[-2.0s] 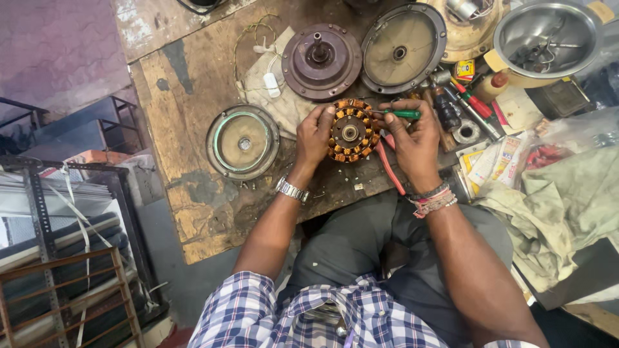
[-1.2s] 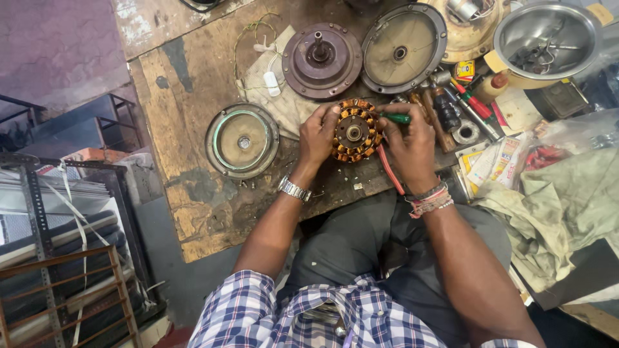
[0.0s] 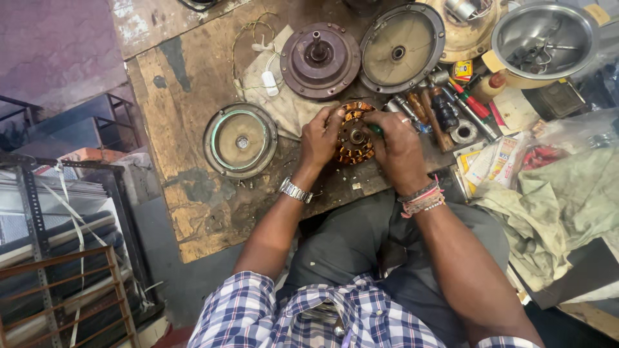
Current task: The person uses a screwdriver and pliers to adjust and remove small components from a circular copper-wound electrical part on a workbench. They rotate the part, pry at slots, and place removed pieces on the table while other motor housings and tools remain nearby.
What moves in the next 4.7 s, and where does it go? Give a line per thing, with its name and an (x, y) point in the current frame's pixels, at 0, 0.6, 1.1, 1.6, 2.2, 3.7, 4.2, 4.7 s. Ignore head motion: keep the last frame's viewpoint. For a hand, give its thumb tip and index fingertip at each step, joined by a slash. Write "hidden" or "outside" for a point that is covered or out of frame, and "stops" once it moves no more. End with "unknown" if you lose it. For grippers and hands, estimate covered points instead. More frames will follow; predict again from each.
green-handled screwdriver: (372, 128) (394, 115) (387, 117) (380, 122) (384, 118) (400, 115) (400, 115) (405, 108)
right hand: (365, 130)/(369, 117) (386, 116)/(390, 106) (379, 120)/(381, 109) (371, 124)/(374, 114) (376, 122)/(378, 111) (398, 109)/(408, 99) (396, 108)/(390, 114) (389, 109)/(391, 106)

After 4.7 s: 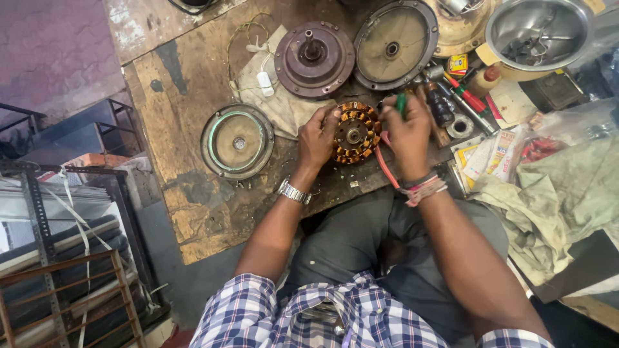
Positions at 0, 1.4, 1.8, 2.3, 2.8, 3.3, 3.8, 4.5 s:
green-handled screwdriver: (400, 104) (379, 120) (381, 119) (366, 122) (358, 125) (362, 119) (365, 119) (372, 118)
left hand: (337, 112)/(334, 104) (349, 122)/(345, 114) (343, 113)/(339, 108) (334, 107)/(333, 102) (339, 112)/(336, 107) (343, 109)/(338, 104) (343, 114)/(340, 108) (339, 111)/(334, 106)
right hand: (384, 106)/(386, 103) (366, 125)/(364, 126) (368, 126)/(367, 125) (356, 126)/(362, 111) (355, 127)/(354, 116) (360, 122)/(362, 116) (359, 121)/(368, 118) (368, 120)/(375, 117)

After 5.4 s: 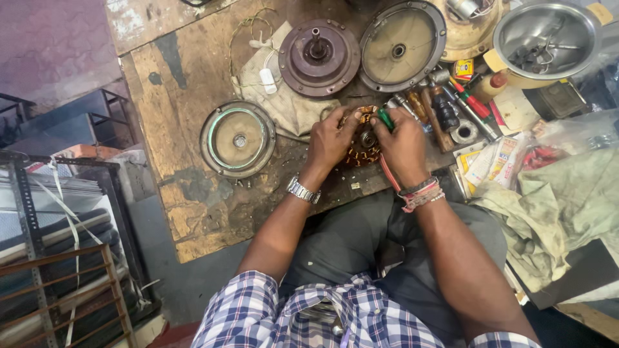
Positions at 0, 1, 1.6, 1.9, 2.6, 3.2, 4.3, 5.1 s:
copper-wound motor stator: (363, 136) (359, 130) (357, 134) (359, 133) (359, 133) (358, 134) (357, 134) (349, 125)
green-handled screwdriver: (384, 117) (389, 120) (377, 122) (382, 118) (388, 117) (378, 126) (374, 127) (388, 113)
left hand: (358, 113)/(351, 107) (344, 107)/(340, 102) (348, 111)/(342, 104) (349, 111)/(344, 107) (351, 108)/(346, 108) (352, 107)/(348, 106) (349, 110)/(344, 108) (331, 98)/(334, 100)
right hand: (374, 121)/(384, 123) (375, 126)/(379, 124) (363, 125)/(363, 114) (365, 117)/(373, 106) (368, 115)/(373, 109) (370, 121)/(368, 111) (363, 121)/(369, 116) (392, 122)/(392, 105)

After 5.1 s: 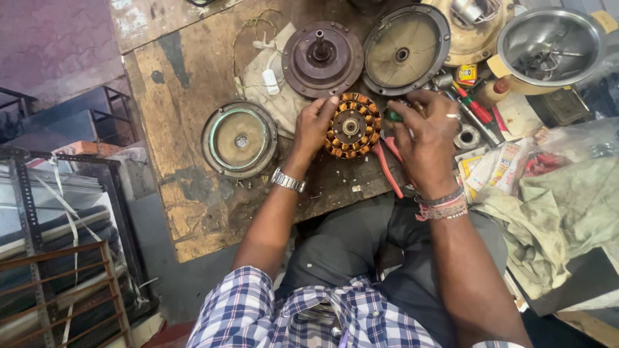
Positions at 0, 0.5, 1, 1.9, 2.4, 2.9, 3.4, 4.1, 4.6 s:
green-handled screwdriver: (393, 115) (391, 111) (385, 111) (377, 114) (370, 116) (382, 118) (400, 110) (377, 112) (428, 95)
left hand: (335, 98)/(337, 100) (334, 98)/(335, 107) (337, 101)/(339, 101) (339, 102)/(340, 104) (342, 105)/(342, 104) (343, 106)/(343, 103) (330, 93)/(337, 101) (334, 97)/(338, 105) (337, 116)/(333, 105)
right hand: (397, 124)/(397, 106) (386, 116)/(393, 104) (381, 114)/(388, 103) (371, 118)/(378, 106) (364, 122)/(370, 108) (376, 121)/(384, 110) (394, 111)/(404, 102) (373, 117)/(373, 101) (422, 92)/(426, 87)

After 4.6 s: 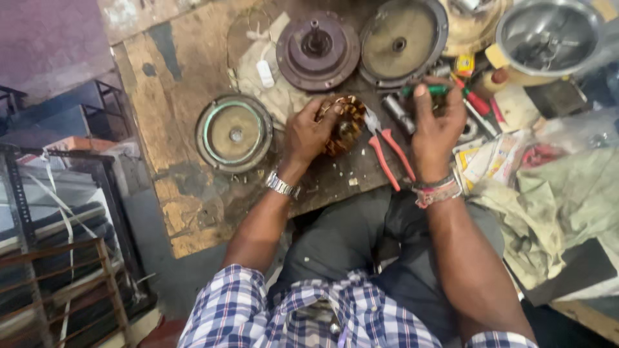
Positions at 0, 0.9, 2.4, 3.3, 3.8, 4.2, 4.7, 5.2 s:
copper-wound motor stator: (341, 125) (347, 154) (330, 129) stops
green-handled screwdriver: (427, 90) (418, 95) (378, 131) (387, 120) (383, 130) (379, 131) (381, 131) (380, 126)
left hand: (335, 111)/(331, 100) (354, 193)/(324, 129) (351, 146)/(317, 119) (353, 152)/(315, 116) stops
right hand: (421, 87)/(426, 81) (413, 92)/(419, 89) (360, 137)/(369, 125) (376, 124)/(381, 113) (374, 129)/(377, 125) (368, 130)/(373, 127) (379, 126)/(379, 129) (384, 122)/(382, 125)

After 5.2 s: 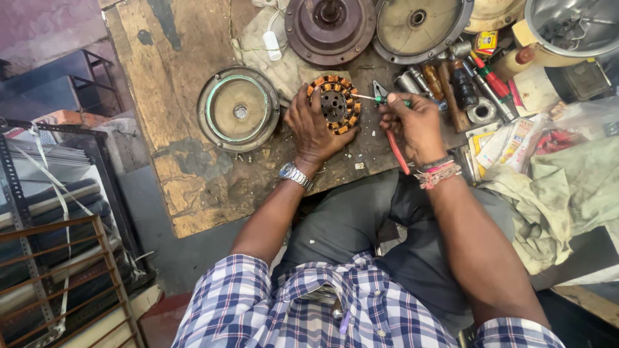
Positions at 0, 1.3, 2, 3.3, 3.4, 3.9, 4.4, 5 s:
green-handled screwdriver: (387, 101) (369, 114) (365, 111) (400, 92) (414, 86) stops
left hand: (354, 129)/(317, 87) (360, 134)/(329, 97) (359, 137)/(329, 97) (360, 140)/(327, 90) (359, 139)/(327, 89) (357, 129)/(319, 83) (343, 129)/(337, 115) (328, 106)/(328, 102)
right hand: (392, 96)/(389, 99) (363, 115)/(364, 106) (361, 115)/(367, 111) (382, 100)/(381, 101) (395, 89)/(395, 90) (397, 87)/(398, 83) (395, 80)/(403, 96) (394, 82)/(399, 91)

